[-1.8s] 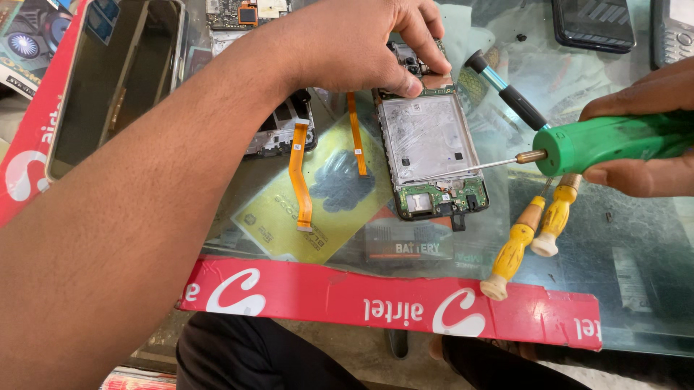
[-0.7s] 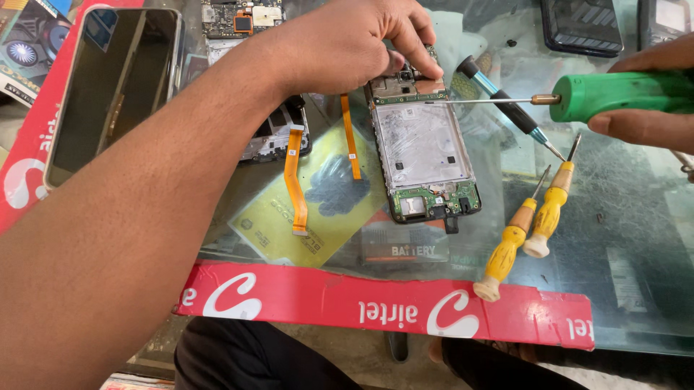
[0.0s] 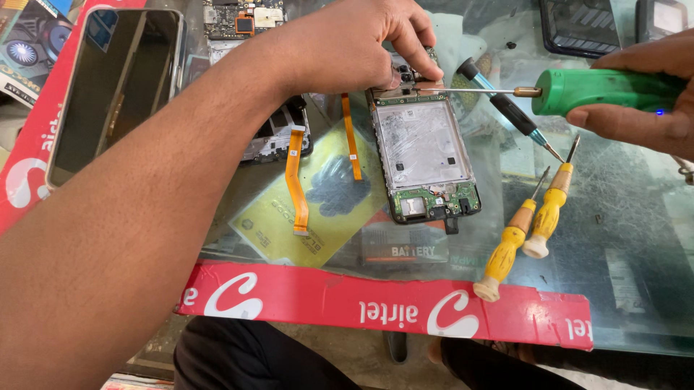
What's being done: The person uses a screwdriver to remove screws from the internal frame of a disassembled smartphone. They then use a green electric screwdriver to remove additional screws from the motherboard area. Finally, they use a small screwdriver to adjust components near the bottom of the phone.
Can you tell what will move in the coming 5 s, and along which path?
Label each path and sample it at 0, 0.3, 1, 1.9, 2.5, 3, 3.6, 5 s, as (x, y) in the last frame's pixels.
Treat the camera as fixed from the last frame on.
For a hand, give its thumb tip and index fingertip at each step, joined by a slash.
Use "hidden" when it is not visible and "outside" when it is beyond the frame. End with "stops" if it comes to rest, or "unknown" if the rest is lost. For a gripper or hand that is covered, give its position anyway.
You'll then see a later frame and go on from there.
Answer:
green electric screwdriver: (607, 92) (613, 94) (619, 95) (620, 94) (619, 95) (625, 96) (625, 93) (599, 115)
left hand: (385, 95)/(440, 75) (385, 95)/(439, 75) (387, 93)/(441, 74) (388, 91)/(439, 77) (389, 99)/(435, 82) (394, 89)/(423, 41) (389, 89)/(419, 43) (390, 91)/(418, 50)
right hand: (562, 124)/(581, 73) (563, 126)/(583, 73) (562, 127)/(580, 81) (567, 125)/(581, 83) (565, 124)/(583, 84) (568, 125)/(588, 80) (567, 124)/(582, 75) (562, 144)/(570, 101)

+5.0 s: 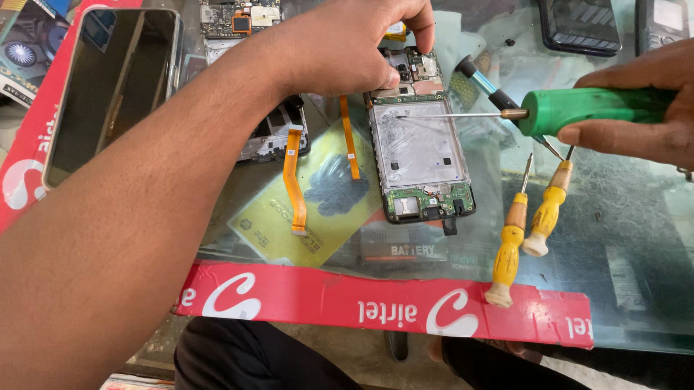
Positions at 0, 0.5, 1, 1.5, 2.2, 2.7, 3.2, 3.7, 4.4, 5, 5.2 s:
green electric screwdriver: (599, 112) (596, 126) (594, 128) (592, 132) (590, 134) (601, 140) (606, 138) (606, 142) (600, 148) stops
right hand: (561, 140)/(570, 97) (565, 158)/(560, 114) (572, 164)/(565, 120) (575, 164)/(565, 124) (573, 167)/(566, 126) (576, 174)/(566, 128) (575, 175)/(565, 133) (574, 181)/(567, 139) (581, 179)/(568, 139) stops

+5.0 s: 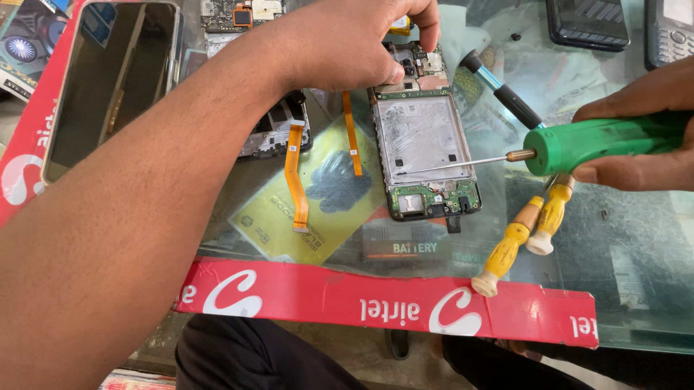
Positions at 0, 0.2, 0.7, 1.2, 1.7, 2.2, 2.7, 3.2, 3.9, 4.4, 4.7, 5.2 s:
green electric screwdriver: (603, 143) (603, 144) (601, 143) (602, 145) (603, 145) (604, 144) (612, 141) (604, 140) (630, 11) (559, 53) (556, 51) (569, 54)
right hand: (583, 179)/(572, 135) (586, 179)/(572, 136) (582, 178)/(570, 135) (583, 183)/(568, 142) (581, 184)/(573, 144) (580, 187)/(574, 149) (582, 184)/(574, 142) (578, 182)/(566, 137) (587, 54)/(604, 16) (543, 77)/(590, 24) (538, 79)/(588, 30) (496, 126)/(498, 79)

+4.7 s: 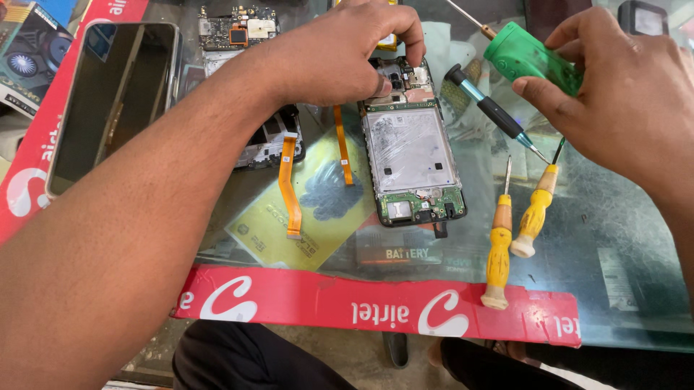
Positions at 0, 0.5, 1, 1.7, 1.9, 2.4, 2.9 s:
green electric screwdriver: (539, 63) (549, 75) stops
black and teal precision screwdriver: (497, 114) (487, 112) (558, 60) (500, 117) (497, 119) (492, 122) (489, 123)
left hand: (383, 95)/(405, 62) (383, 95)/(405, 62) (386, 93)/(408, 63) (390, 94)/(419, 82) stops
right hand: (524, 89)/(569, 43) (484, 135)/(484, 90) (557, 56)/(563, 43) (461, 130)/(454, 119) (462, 143)/(459, 123) (456, 139)/(455, 124) (454, 143)/(452, 125)

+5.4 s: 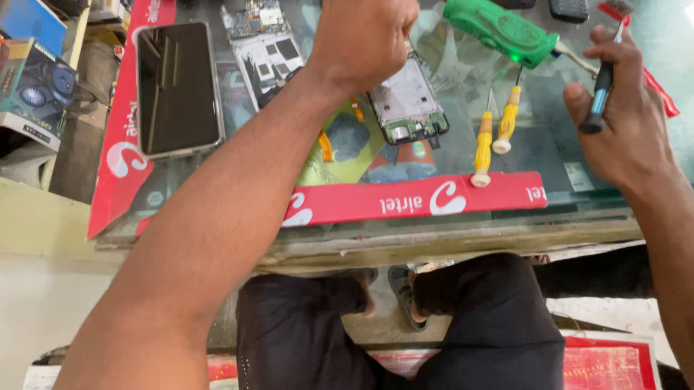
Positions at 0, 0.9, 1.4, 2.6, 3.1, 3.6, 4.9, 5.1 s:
black and teal precision screwdriver: (603, 81) (600, 123) (571, 112) (485, 44) (478, 43) (475, 48) (447, 97) (443, 99)
opened smartphone frame with green circuit boards: (404, 92) (404, 92) (404, 92) (404, 92) (404, 92) (370, 101) (359, 102) (358, 101)
right hand: (562, 90)/(596, 48) (553, 155)/(582, 98) (522, 118)/(538, 83) (433, 51)/(438, 53) (428, 50)/(434, 58) (425, 57)/(434, 60) (415, 119)/(415, 93) (412, 124)/(411, 99)

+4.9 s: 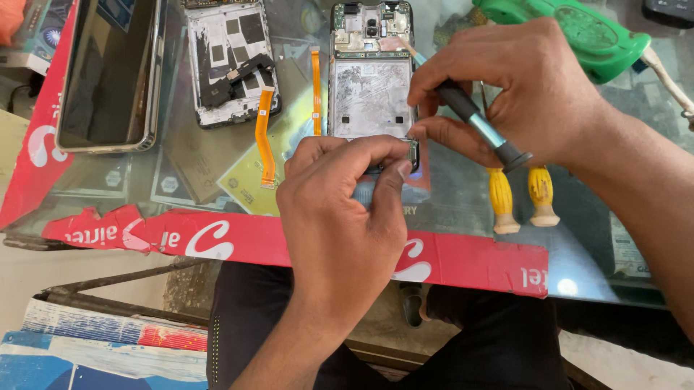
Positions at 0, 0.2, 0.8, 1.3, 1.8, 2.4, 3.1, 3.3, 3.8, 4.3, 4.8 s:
left hand: (398, 167)/(402, 154) (395, 165)/(403, 154) (376, 165)/(394, 145) (393, 173)/(401, 149) (381, 177)/(399, 147) (379, 181)/(398, 146) (377, 177)/(401, 144) (376, 185)/(402, 156) (379, 183)/(395, 163) (390, 174)/(394, 145) (361, 142)/(390, 133)

